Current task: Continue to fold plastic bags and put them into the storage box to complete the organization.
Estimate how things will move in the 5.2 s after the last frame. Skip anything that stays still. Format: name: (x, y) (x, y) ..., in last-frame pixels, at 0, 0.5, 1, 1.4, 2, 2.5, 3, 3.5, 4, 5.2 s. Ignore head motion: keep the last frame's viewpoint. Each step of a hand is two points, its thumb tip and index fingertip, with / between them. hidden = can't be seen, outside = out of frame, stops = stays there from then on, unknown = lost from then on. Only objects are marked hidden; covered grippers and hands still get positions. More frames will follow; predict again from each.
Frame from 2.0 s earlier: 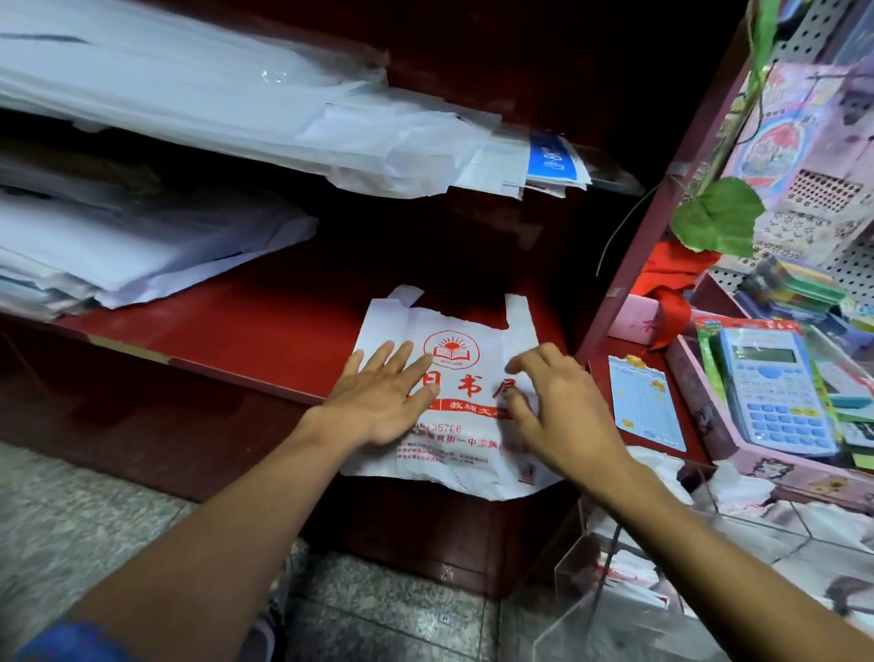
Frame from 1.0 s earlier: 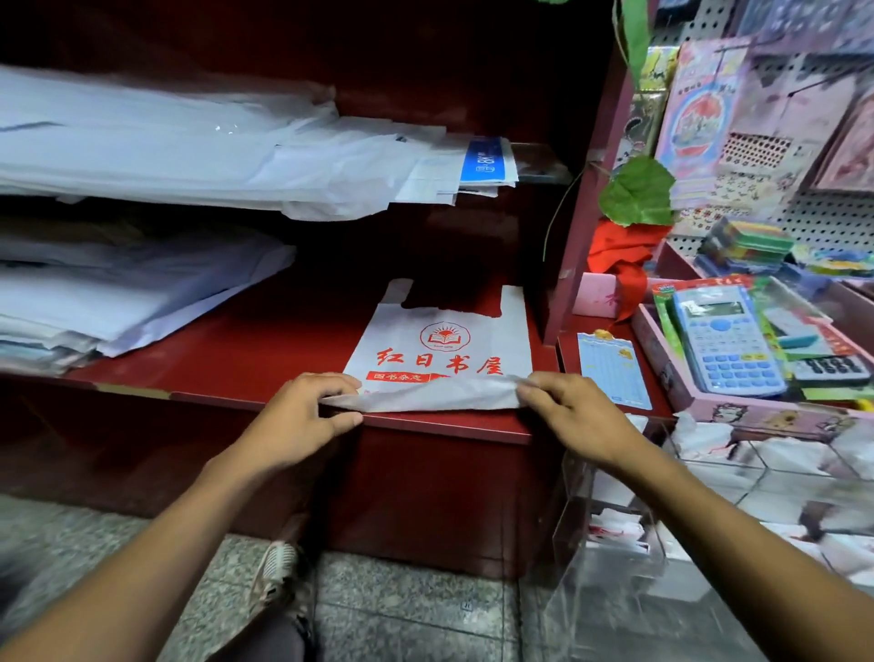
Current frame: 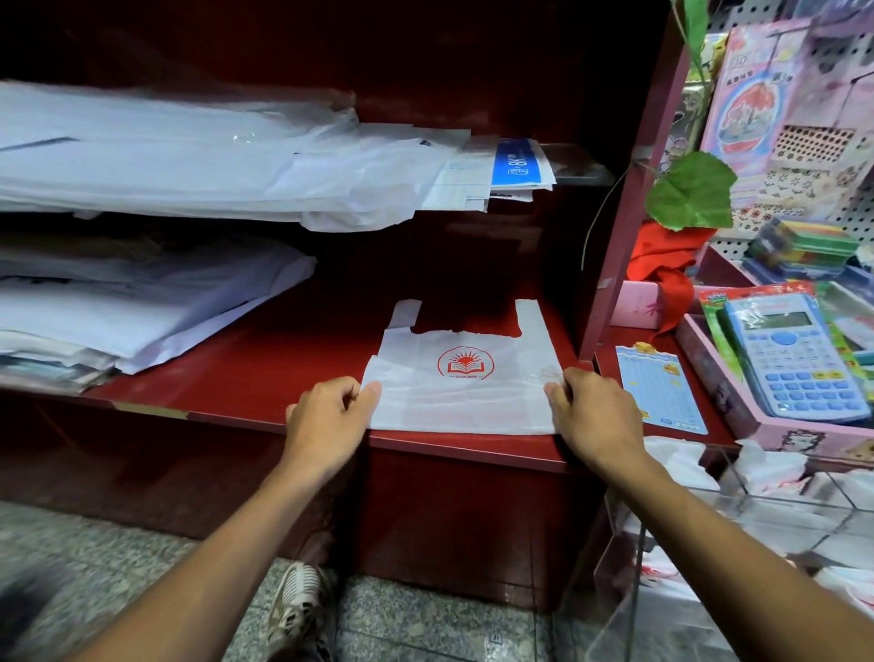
white plastic bag with red print: (464, 382) (468, 387) (471, 389) (465, 390) (463, 381) (462, 381) (459, 383) (458, 400) (458, 403) (453, 420)
left hand: (375, 382)/(355, 420) (376, 386)/(358, 416) (380, 385)/(363, 390) (388, 404)/(400, 397) (404, 406)/(403, 373) (431, 400)/(431, 361) (428, 414)/(429, 375) (406, 472)/(411, 392) (358, 427)/(383, 414) (376, 466)/(383, 406)
right hand: (553, 377)/(567, 401) (559, 374)/(574, 399) (561, 382)/(576, 381) (565, 373)/(579, 369) (529, 402)/(528, 373) (517, 396)/(509, 370) (501, 400)/(503, 366) (500, 458)/(510, 386) (564, 427)/(556, 437) (515, 481)/(519, 396)

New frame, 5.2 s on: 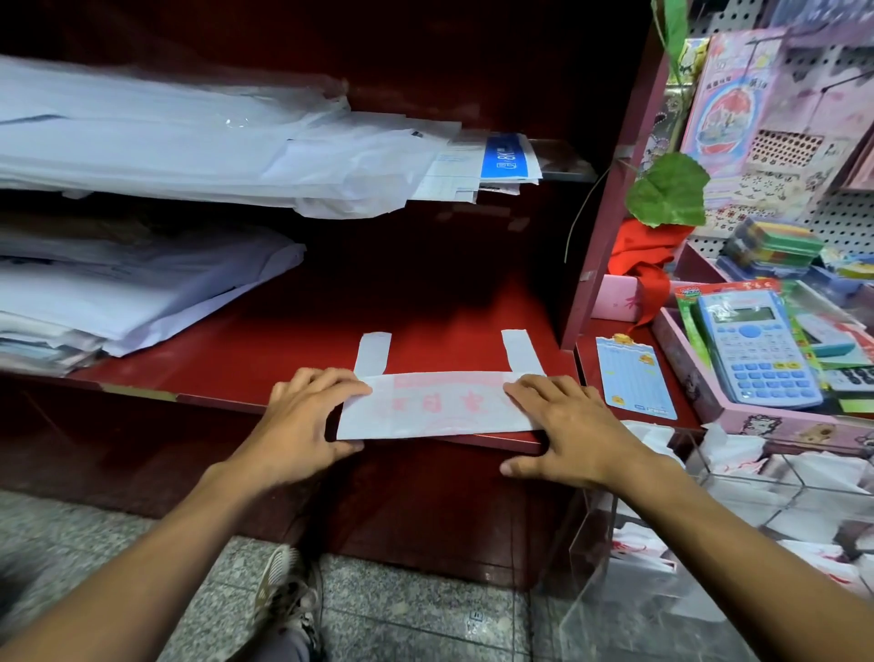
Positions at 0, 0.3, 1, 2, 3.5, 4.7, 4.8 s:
white plastic bag with red print: (440, 404) (450, 419) (451, 375) (459, 408) (463, 387) (464, 379) (465, 379)
left hand: (364, 447)/(372, 390) (356, 427)/(365, 387) (352, 387)/(356, 395) (376, 428)/(384, 412) (439, 429)/(430, 401) (428, 401)/(427, 388) (429, 399)/(424, 384)
right hand: (498, 461)/(503, 382) (524, 456)/(520, 397) (549, 384)/(557, 406) (530, 460)/(522, 412) (495, 473)/(473, 409) (501, 391)/(503, 414) (501, 389)/(502, 411)

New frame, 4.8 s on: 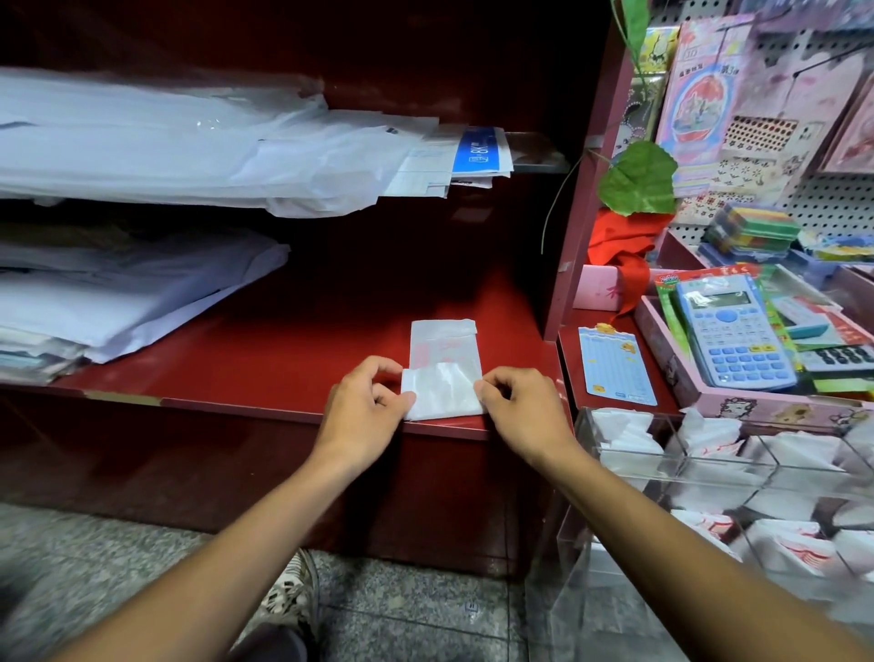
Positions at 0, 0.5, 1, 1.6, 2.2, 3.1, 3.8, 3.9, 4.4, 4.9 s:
white plastic bag with red print: (445, 373) (442, 369) (447, 380) (453, 385) (452, 397) (454, 391) (609, 403) (651, 387) (732, 477) (832, 477)
left hand: (409, 394)/(404, 379) (420, 394)/(422, 398) (417, 422)/(423, 408) (419, 396)/(414, 381) (432, 447)/(427, 410) (451, 422)/(439, 385) (607, 428)/(601, 423) (664, 431)/(667, 406) (739, 430)/(738, 414) (789, 464)/(799, 448)
right hand: (480, 382)/(482, 404) (482, 390)/(469, 383) (472, 414)/(466, 403) (488, 394)/(492, 362) (466, 436)/(478, 404) (481, 392)/(474, 380) (632, 394)/(636, 385) (667, 409)/(661, 396) (736, 473)/(744, 478) outside

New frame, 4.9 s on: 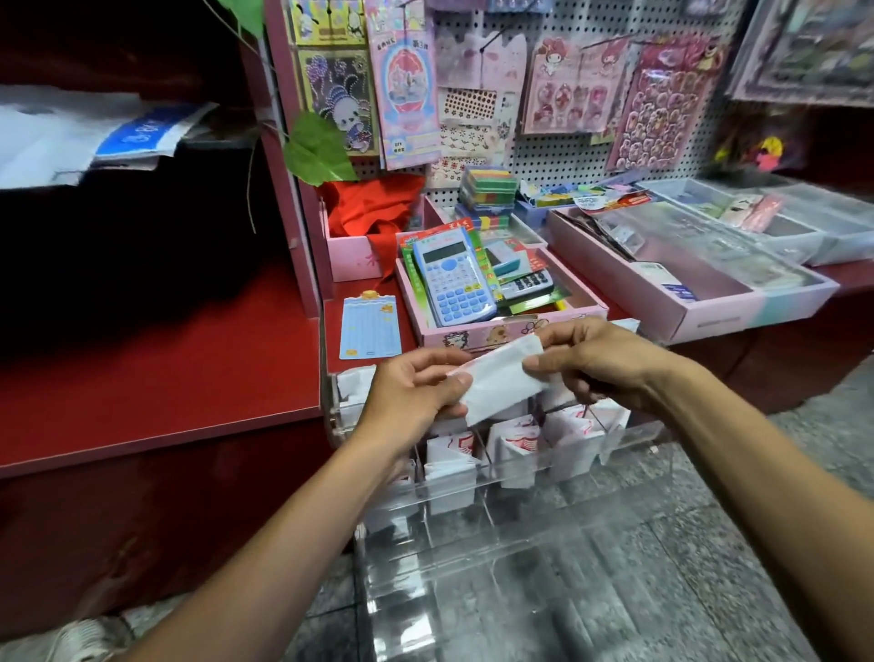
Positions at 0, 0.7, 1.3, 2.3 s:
white plastic bag with red print: (497, 379) (656, 392) (653, 377) (626, 415)
left hand: (469, 378)/(472, 364) (543, 461)/(558, 459) (636, 441)/(645, 401) (619, 435)/(614, 396)
right hand: (531, 369)/(537, 365) (669, 370)/(646, 361) (688, 369)/(680, 366) (642, 411)/(621, 397)

